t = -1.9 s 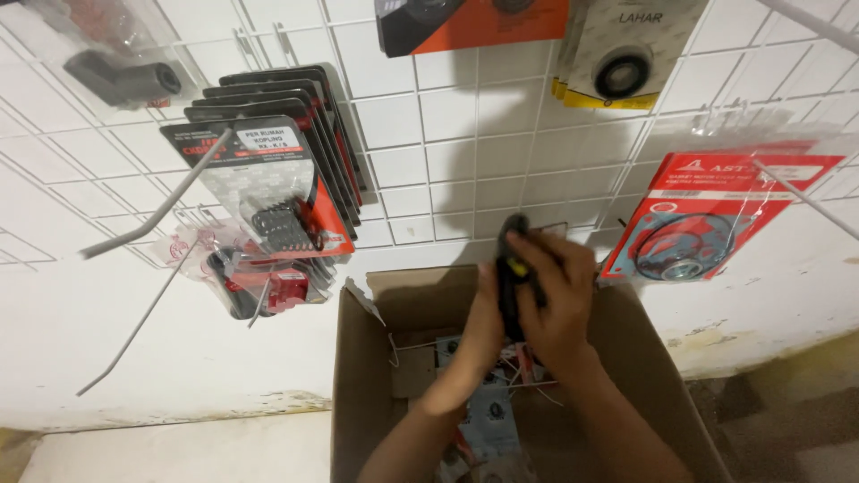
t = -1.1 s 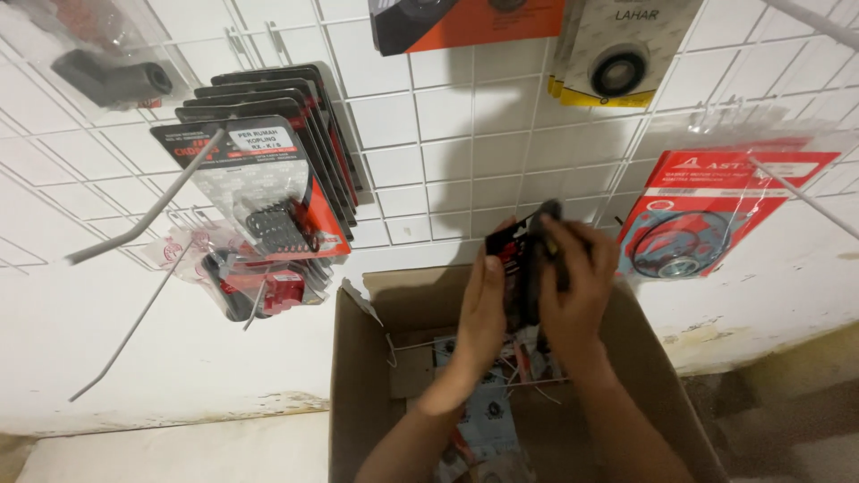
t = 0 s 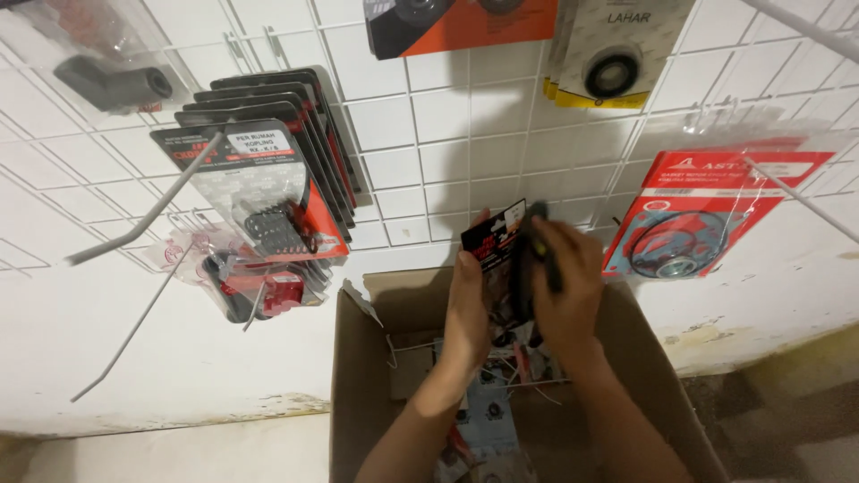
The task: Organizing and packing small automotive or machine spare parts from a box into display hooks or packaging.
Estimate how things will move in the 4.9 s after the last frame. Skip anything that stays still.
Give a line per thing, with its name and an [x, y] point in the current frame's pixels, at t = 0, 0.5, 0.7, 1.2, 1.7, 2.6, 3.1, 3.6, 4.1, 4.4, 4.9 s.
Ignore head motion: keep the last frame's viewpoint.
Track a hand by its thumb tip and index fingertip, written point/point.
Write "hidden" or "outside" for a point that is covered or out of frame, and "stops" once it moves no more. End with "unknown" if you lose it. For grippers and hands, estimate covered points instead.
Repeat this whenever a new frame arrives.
bagged spark plug cap with black header card: [502, 266] [482, 254] [477, 257] [484, 251] [459, 248] [480, 257] [497, 262] [497, 264] [505, 270] [494, 263] [530, 268]
dark wiping cloth with yellow mark: [533, 259] [486, 312] [510, 290] [488, 310] [499, 296] [506, 309] [508, 308] [529, 297] [554, 268] [577, 268] [513, 292]
left hand: [475, 232]/[476, 200] [424, 230]/[444, 201] [428, 248]/[454, 204] [440, 245]/[464, 202] [386, 221]/[451, 200] [419, 216]/[496, 219] [449, 242]/[477, 211] [451, 237]/[480, 201] [462, 244]/[499, 212] [449, 242]/[484, 205] [495, 223]/[505, 208]
right hand: [537, 266]/[533, 221] [486, 304]/[462, 274] [519, 284]/[500, 250] [496, 305]/[467, 276] [512, 293]/[482, 283] [523, 306]/[488, 303] [525, 293]/[491, 299] [550, 291]/[515, 278] [566, 257]/[555, 224] [573, 253]/[587, 228] [513, 297]/[505, 260]

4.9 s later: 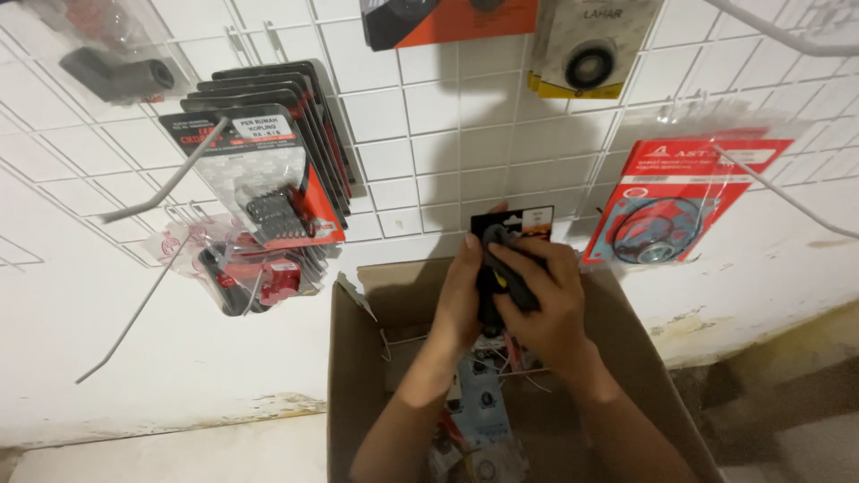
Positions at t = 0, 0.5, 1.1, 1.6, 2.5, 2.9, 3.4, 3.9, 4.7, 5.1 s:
bagged spark plug cap with black header card: [515, 255] [505, 271] [520, 258] [509, 266] [515, 248] [499, 261] [477, 251] [459, 248] [467, 249] [489, 257]
dark wiping cloth with yellow mark: [501, 279] [537, 253] [496, 286] [544, 245] [503, 269] [514, 256] [505, 290] [494, 291] [521, 273] [519, 279]
left hand: [482, 211]/[491, 200] [501, 206]/[493, 205] [480, 219]/[513, 214] [494, 211]/[496, 202] [471, 242]/[495, 233] [464, 254]/[471, 242] [432, 226]/[446, 204] [399, 232]/[465, 224] [414, 249]/[424, 231] [465, 210]/[450, 205]
right hand: [501, 285]/[492, 248] [534, 252]/[536, 210] [502, 292]/[485, 256] [540, 247]/[545, 201] [509, 277]/[493, 236] [518, 264]/[507, 220] [514, 280]/[485, 264] [496, 319]/[469, 314] [528, 279]/[515, 264] [521, 274]/[510, 263]

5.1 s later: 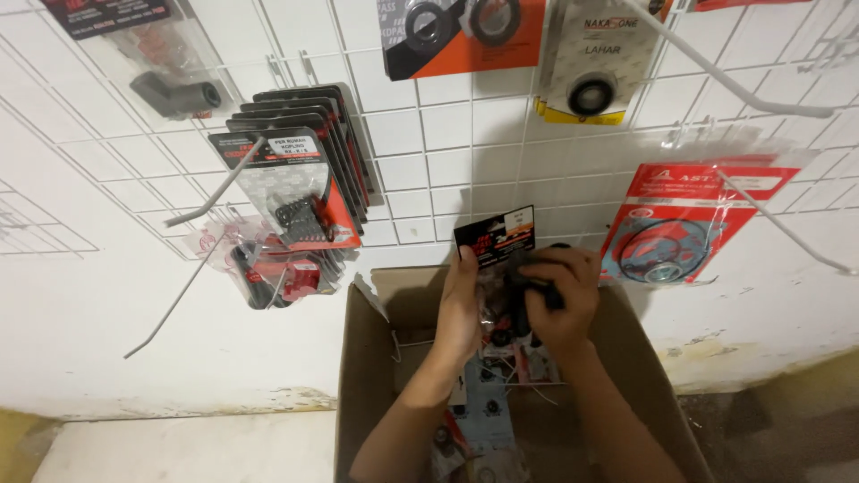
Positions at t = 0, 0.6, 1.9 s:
bagged spark plug cap with black header card: [498, 264] [503, 265] [343, 233]
left hand: [476, 219]/[466, 215] [476, 234]/[489, 217] [281, 229]/[258, 193]
right hand: [530, 283]/[520, 273] [520, 287]/[517, 272] [402, 176]/[396, 154]

